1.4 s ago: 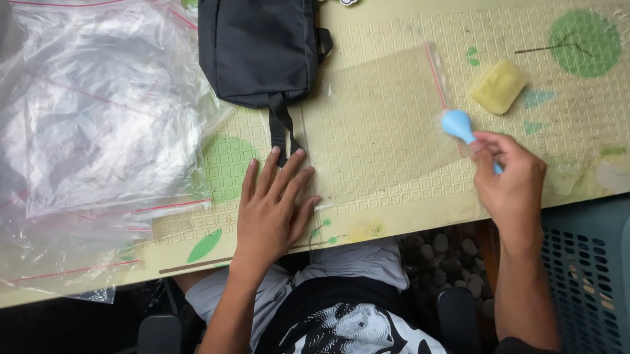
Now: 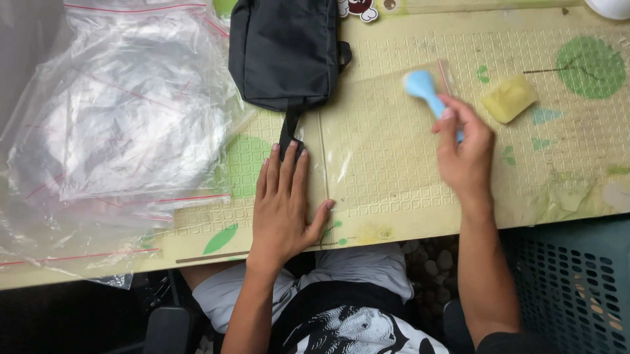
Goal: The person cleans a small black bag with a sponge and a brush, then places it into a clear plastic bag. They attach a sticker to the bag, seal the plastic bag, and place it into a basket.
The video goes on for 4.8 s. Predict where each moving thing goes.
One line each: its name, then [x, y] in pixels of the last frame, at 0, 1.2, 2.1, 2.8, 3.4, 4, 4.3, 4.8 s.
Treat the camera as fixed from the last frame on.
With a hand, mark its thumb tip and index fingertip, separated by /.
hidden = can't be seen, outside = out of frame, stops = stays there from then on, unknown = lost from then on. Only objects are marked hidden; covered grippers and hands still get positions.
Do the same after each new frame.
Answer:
blue brush: [433, 102] [386, 144] [467, 42] stops
black pouch with skull tag: [285, 49] [285, 49] [280, 54] [360, 37] [377, 28] [390, 40] [390, 40] [328, 45]
clear zip bag with red seal: [379, 140] [379, 140] [379, 140] [383, 137] [356, 127] [356, 141] [361, 158] [354, 163]
left hand: [331, 200]/[305, 152] [335, 205]/[300, 156] [361, 181]/[340, 156] [390, 168]/[373, 121] [367, 160]/[329, 146] [314, 218]/[312, 171] [313, 207]/[307, 175] [300, 219]/[315, 179]
right hand: [447, 111]/[441, 97] [400, 148]/[388, 138] [312, 43]/[338, 51] [393, 9]/[396, 19] [404, 17]/[417, 15] [416, 208]/[405, 133] [424, 222]/[420, 153] [358, 58]/[382, 17]

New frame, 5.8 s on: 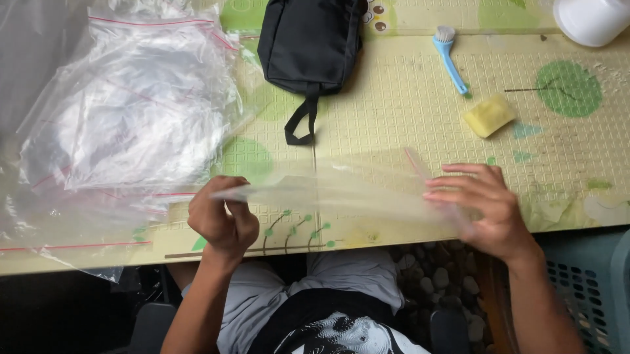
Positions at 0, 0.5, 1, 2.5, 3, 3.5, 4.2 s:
yellow sponge: [488, 115] [488, 115] [510, 100] [345, 142] [352, 143] [370, 137] [443, 128]
clear zip bag with red seal: [340, 192] [373, 149] stops
left hand: [229, 192]/[241, 186] [299, 133]/[261, 105] [375, 233]/[376, 181] [333, 200]/[311, 150] [332, 197]/[311, 150] [326, 188]/[310, 149] [326, 187]/[311, 147]
right hand: [439, 209]/[431, 199] [478, 100]/[488, 98] [500, 101]/[517, 103] [342, 160]/[339, 142] [346, 157]/[355, 150] [377, 147]/[379, 142] [448, 135]/[454, 128]

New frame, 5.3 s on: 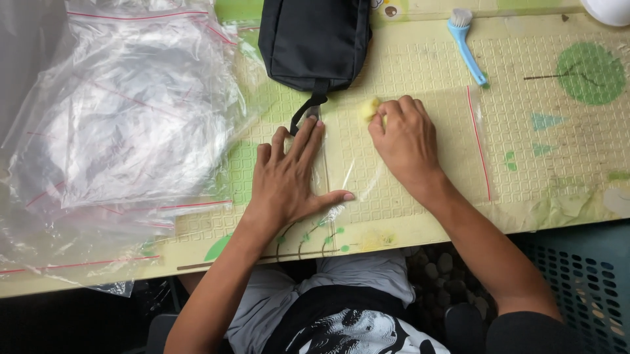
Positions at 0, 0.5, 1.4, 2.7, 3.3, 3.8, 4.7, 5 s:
yellow sponge: [373, 110] [439, 98] [348, 196] [419, 156] [341, 126] [392, 141] [500, 144] [425, 127]
left hand: [354, 198]/[317, 127] [353, 199]/[316, 126] [340, 201]/[318, 127] [346, 206]/[337, 138] [344, 212]/[317, 126] [339, 213]/[319, 122] [345, 215]/[324, 119] [345, 215]/[323, 117]
right hand: [378, 119]/[384, 116] [446, 107]/[451, 110] [350, 204]/[345, 194] [440, 150]/[439, 152] [356, 134]/[345, 131] [408, 152]/[396, 150] [528, 145]/[501, 144] [443, 135]/[422, 127]

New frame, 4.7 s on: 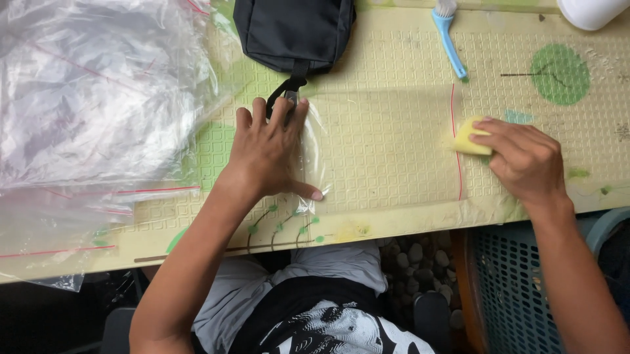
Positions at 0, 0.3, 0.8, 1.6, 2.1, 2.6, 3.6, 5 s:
yellow sponge: [474, 137] [403, 116] [491, 108] [504, 115] stops
black pouch with skull tag: [294, 24] [294, 24] [294, 24] [298, 11] outside [491, 107] [489, 209] [445, 204]
clear zip bag with red seal: [376, 148] [376, 148] [376, 148] [376, 148] [373, 154] [320, 96] [304, 95] [323, 84]
left hand: [319, 204]/[301, 102] [320, 204]/[300, 100] [319, 203]/[298, 99] [306, 159]/[311, 142] [391, 226]/[408, 159] [312, 137]/[288, 121] [361, 145]/[345, 154] [348, 141]/[361, 120]
right hand: [500, 140]/[474, 137] [421, 126]/[400, 116] [506, 107]/[494, 102] [311, 19]/[328, 12] outside [505, 157]/[490, 114] [494, 224]/[493, 181] [477, 223]/[440, 194]

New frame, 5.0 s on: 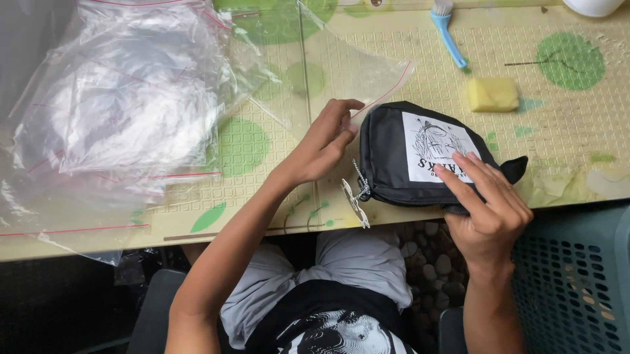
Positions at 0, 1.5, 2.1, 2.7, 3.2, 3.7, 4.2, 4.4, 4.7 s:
black pouch with skull tag: [425, 155] [436, 139] [440, 148] [446, 151] [448, 150] [446, 151] [448, 153] [448, 150] [448, 146]
left hand: [350, 127]/[363, 109] [364, 165]/[368, 131] [371, 156]/[359, 137] [373, 158]/[371, 135] [366, 158]/[378, 143] [371, 155]/[369, 136] [365, 152]/[375, 132] [363, 153]/[372, 132] [369, 158]/[373, 142]
right hand: [480, 197]/[438, 169] [454, 166]/[433, 147] [374, 190]/[384, 181] [425, 159]/[439, 139] [419, 175]/[401, 178] [388, 194]/[413, 161] [387, 165]/[382, 148] [393, 157]/[380, 144] [374, 157]/[379, 141]

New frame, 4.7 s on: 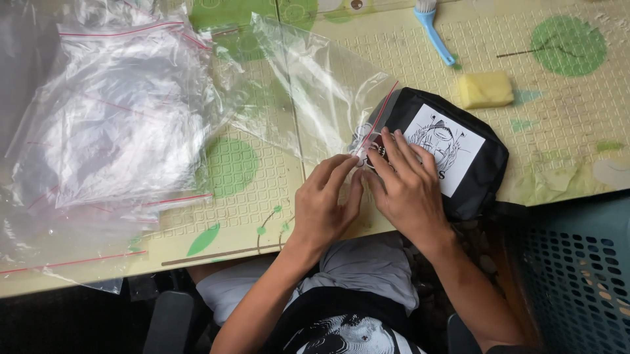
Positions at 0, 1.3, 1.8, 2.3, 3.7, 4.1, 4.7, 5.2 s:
black pouch with skull tag: [437, 153] [406, 145] [375, 136] [353, 131] [344, 111] [343, 107] [332, 97] [332, 92]
clear zip bag with red seal: [307, 90] [318, 89] [316, 77] [308, 60] [340, 94] [342, 90] [336, 96] [332, 90]
left hand: [356, 172]/[358, 156] [357, 169]/[355, 149] [330, 135]/[324, 125] [325, 120]/[319, 122] [336, 181]/[287, 130] [332, 171]/[294, 124] [324, 177]/[276, 133] [305, 191]/[283, 153]
right hand: [363, 169]/[367, 152] [388, 109]/[403, 88] [380, 89]/[407, 80] [392, 125]/[393, 109] [385, 175]/[403, 118] [379, 172]/[393, 119] [374, 151]/[392, 125] [383, 157]/[393, 148]

